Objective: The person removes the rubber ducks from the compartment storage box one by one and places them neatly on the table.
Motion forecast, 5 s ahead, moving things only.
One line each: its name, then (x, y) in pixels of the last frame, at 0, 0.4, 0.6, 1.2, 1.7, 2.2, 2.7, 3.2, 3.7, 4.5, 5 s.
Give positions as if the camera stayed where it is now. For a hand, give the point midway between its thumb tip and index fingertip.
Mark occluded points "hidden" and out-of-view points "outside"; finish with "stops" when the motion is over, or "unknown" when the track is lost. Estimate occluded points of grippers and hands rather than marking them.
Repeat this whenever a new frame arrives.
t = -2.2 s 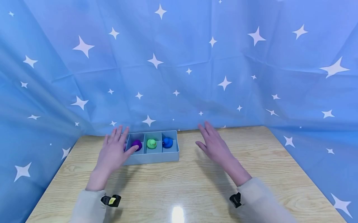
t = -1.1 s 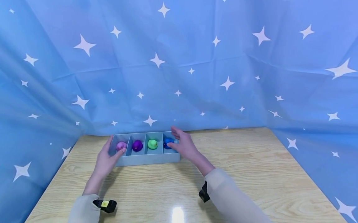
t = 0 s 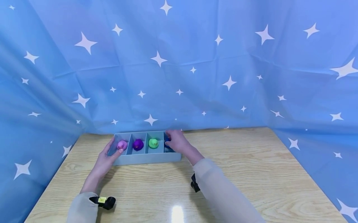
blue rubber duck: (168, 142) (168, 142) (168, 142) (169, 142) (168, 142) (169, 141) (171, 135) (179, 137) (189, 142) (193, 149) (193, 149)
right hand: (169, 138) (169, 140) (170, 140) (171, 138) (170, 140) (170, 141) (173, 134) (183, 135) (193, 140) (197, 148) (197, 146)

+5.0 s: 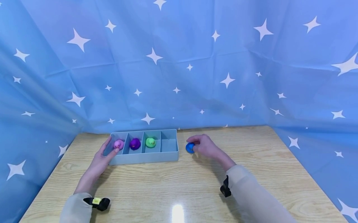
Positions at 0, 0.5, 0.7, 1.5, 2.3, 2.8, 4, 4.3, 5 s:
right hand: (195, 145) (184, 132) (175, 133) (153, 135) (153, 137) (153, 139) (152, 144) (151, 145) (152, 140)

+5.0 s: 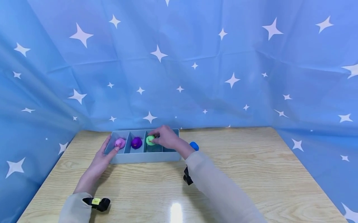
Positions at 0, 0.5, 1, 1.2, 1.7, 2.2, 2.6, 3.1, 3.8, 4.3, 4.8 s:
green rubber duck: (150, 141) (159, 137) (179, 136) (190, 136) (205, 143) (207, 148) stops
right hand: (154, 139) (162, 136) (183, 135) (195, 136) (210, 143) (213, 147) (212, 146) (213, 147) (213, 146) (210, 140) (190, 135)

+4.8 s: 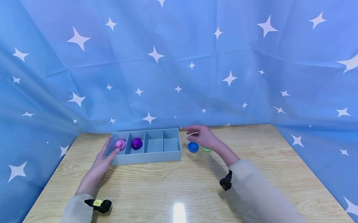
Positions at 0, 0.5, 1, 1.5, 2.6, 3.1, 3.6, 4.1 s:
right hand: (190, 134) (171, 138) (154, 141) (141, 139) (137, 142) (139, 145) (136, 145) (135, 142)

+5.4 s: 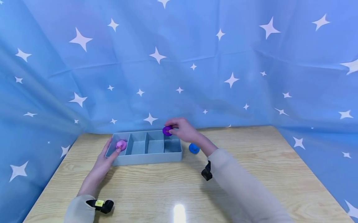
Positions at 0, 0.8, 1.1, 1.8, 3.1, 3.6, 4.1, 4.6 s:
purple rubber duck: (168, 131) (209, 134) (218, 141) (224, 146) stops
right hand: (171, 128) (214, 134) (224, 141) (229, 146) (223, 138) (198, 134) (169, 136) (152, 139)

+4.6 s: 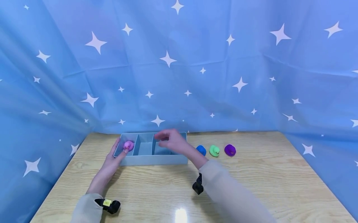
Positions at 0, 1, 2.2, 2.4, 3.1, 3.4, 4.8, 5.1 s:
pink rubber duck: (129, 146) (129, 146) (127, 146) (127, 145) (126, 147) (125, 149) (127, 139) (142, 135)
right hand: (160, 140) (134, 141) (128, 142) (129, 142) (128, 144) (126, 148) (130, 137) (144, 134)

